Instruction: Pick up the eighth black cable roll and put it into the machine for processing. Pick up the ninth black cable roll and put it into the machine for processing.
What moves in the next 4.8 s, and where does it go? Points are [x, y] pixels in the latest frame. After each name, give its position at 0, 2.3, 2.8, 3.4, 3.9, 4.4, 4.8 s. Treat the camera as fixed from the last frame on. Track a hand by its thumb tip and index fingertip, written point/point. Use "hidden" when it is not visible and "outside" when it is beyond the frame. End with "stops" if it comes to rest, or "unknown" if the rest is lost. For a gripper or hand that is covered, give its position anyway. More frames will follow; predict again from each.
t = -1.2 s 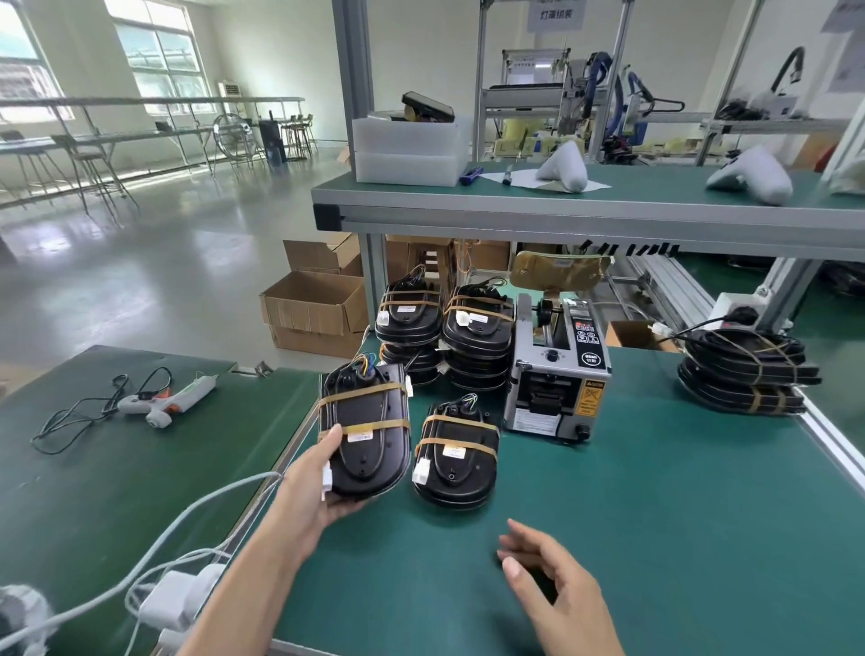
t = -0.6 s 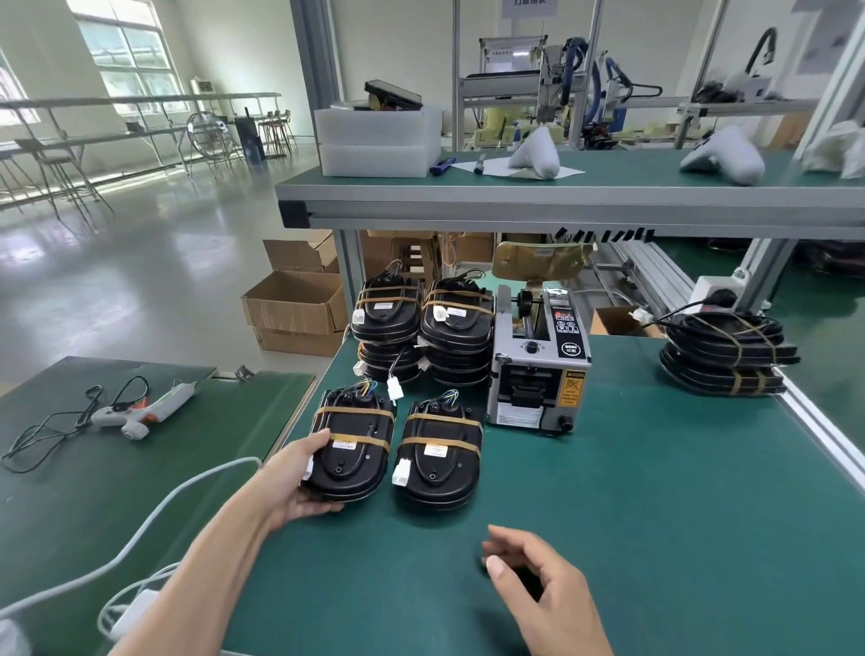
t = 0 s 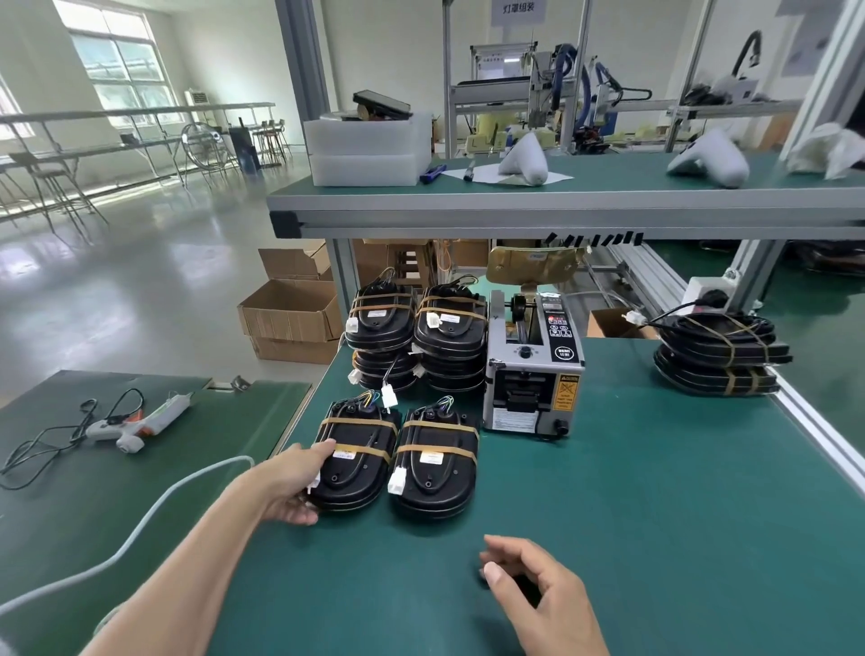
black oval banded cable unit with white plug: [722, 338] hidden [729, 360] [603, 421] [509, 506] [481, 527] [486, 529]

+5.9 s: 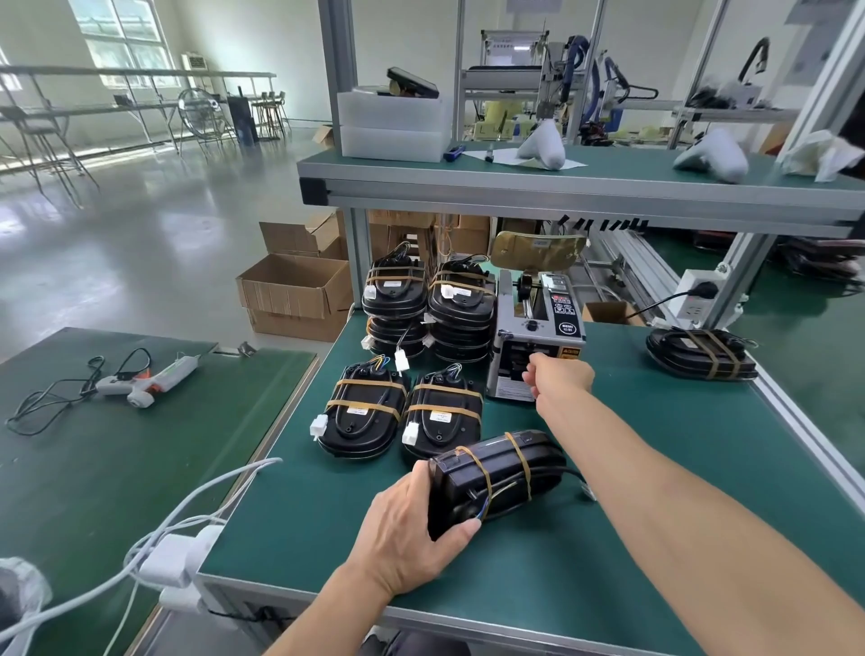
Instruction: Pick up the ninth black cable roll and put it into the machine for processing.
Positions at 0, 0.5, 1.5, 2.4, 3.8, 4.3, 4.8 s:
right hand: [535, 361]/[538, 364] [530, 358]/[539, 364] [525, 367]/[524, 370] [458, 458]/[456, 468] [453, 462]/[459, 484] [449, 460]/[465, 478] [463, 457]/[473, 439]

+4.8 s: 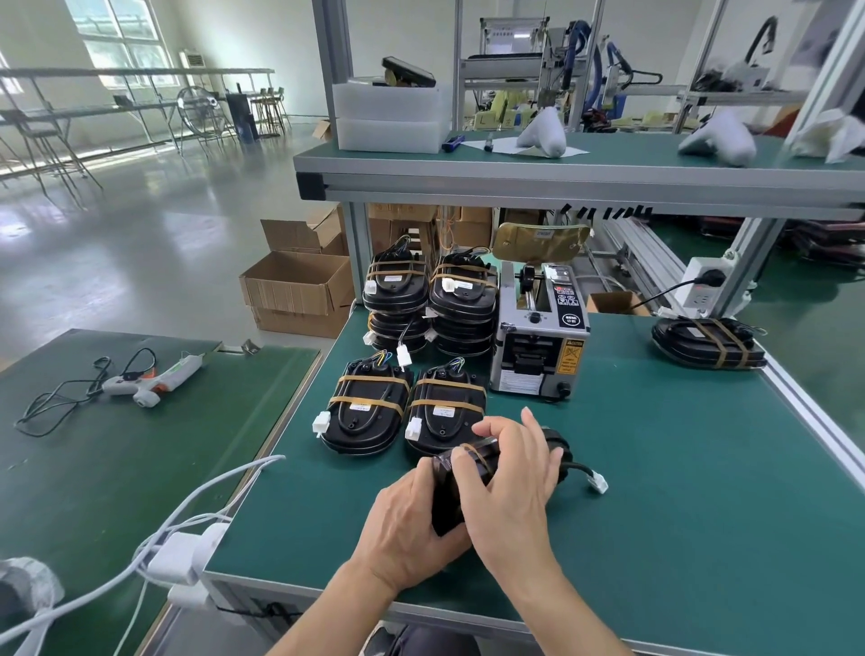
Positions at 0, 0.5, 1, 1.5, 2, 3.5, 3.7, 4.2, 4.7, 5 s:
right hand: [466, 452]/[476, 433] [502, 427]/[491, 421] [546, 363]/[534, 359] [539, 348]/[548, 358] [542, 379]/[539, 388] [537, 432]/[536, 430] [536, 431]/[535, 428] [536, 432]/[535, 430] [536, 433]/[538, 438] [536, 433]/[540, 443]

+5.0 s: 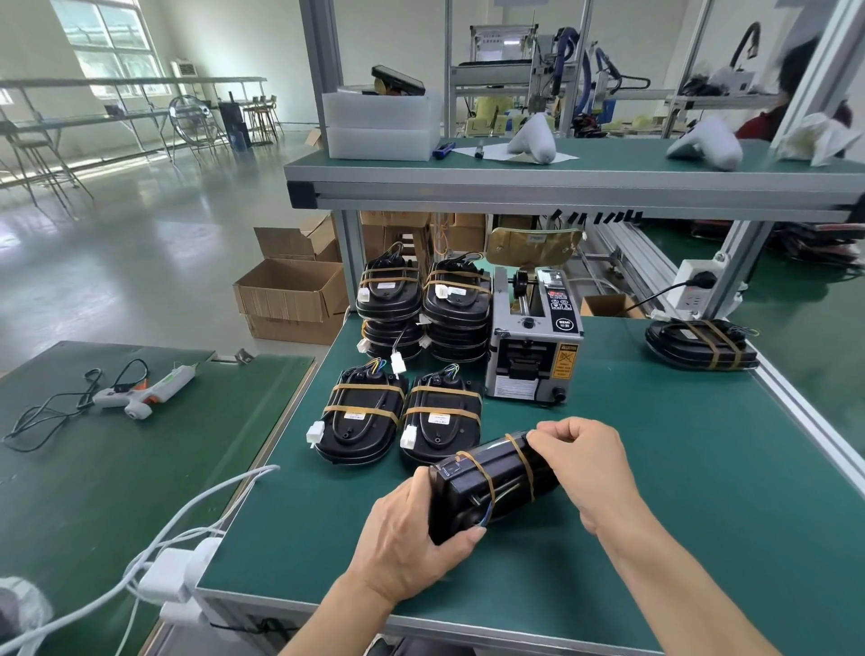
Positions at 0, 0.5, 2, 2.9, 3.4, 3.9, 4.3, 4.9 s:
black oval banded cable unit with white plug: [493, 482] [493, 480] [502, 458] [480, 472] stops
left hand: [479, 524]/[447, 489] [478, 525]/[446, 491] [468, 519]/[434, 464] [465, 509]/[442, 480] stops
right hand: [532, 439]/[535, 449] [530, 433]/[535, 419] [524, 457]/[518, 406] [570, 356]/[562, 359] [535, 363]/[531, 359] [530, 357]/[539, 363] [531, 353]/[542, 362] [531, 420]/[530, 423]

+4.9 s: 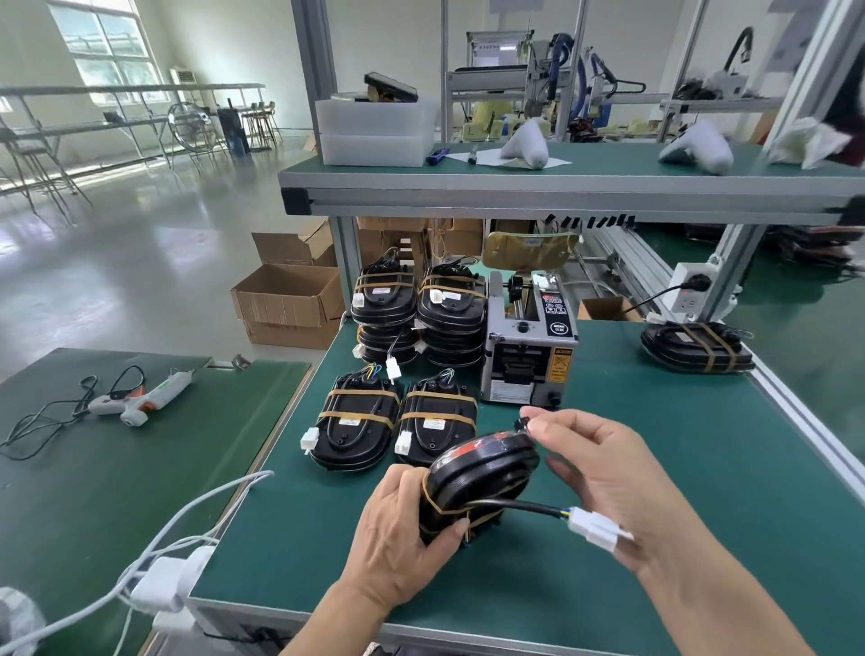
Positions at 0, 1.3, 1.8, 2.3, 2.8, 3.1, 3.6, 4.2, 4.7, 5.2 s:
small piece of black tape: [522, 423] [516, 443] [516, 443] [514, 443] [515, 444] hidden hidden hidden [530, 420] [515, 443]
right hand: [522, 425]/[522, 428] [526, 449]/[512, 439] [524, 450]/[515, 450] [526, 452]/[511, 443] [519, 448]/[514, 441] [514, 440]/[508, 441] [508, 444]/[511, 451] [506, 446]/[516, 458] [535, 414]/[541, 424] [515, 448]/[516, 454]

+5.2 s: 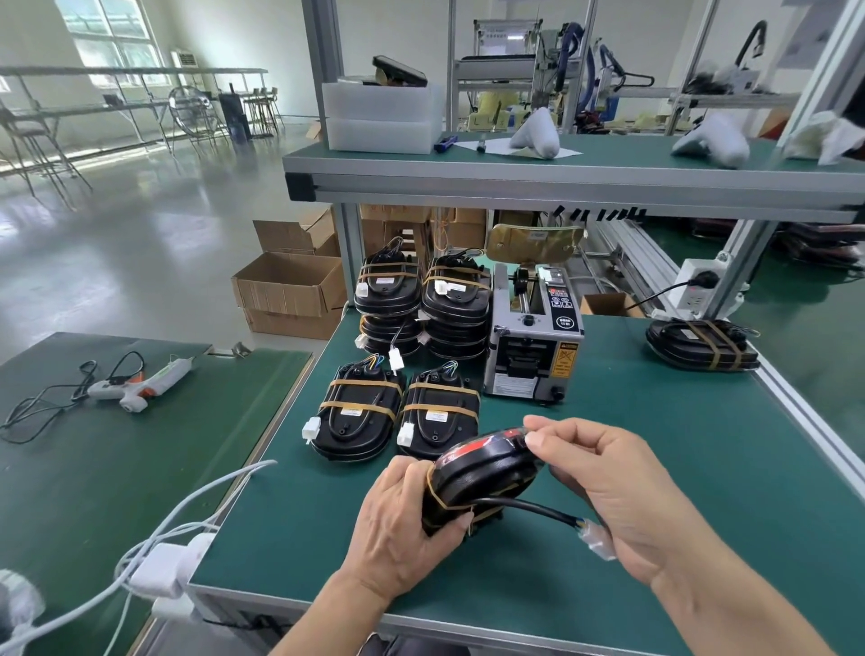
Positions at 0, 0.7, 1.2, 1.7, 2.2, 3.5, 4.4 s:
right hand: [522, 442]/[523, 449] [523, 442]/[529, 451] [521, 439]/[521, 450] [522, 442]/[526, 456] [520, 444]/[528, 454] [527, 427]/[533, 429] [519, 439]/[502, 418]

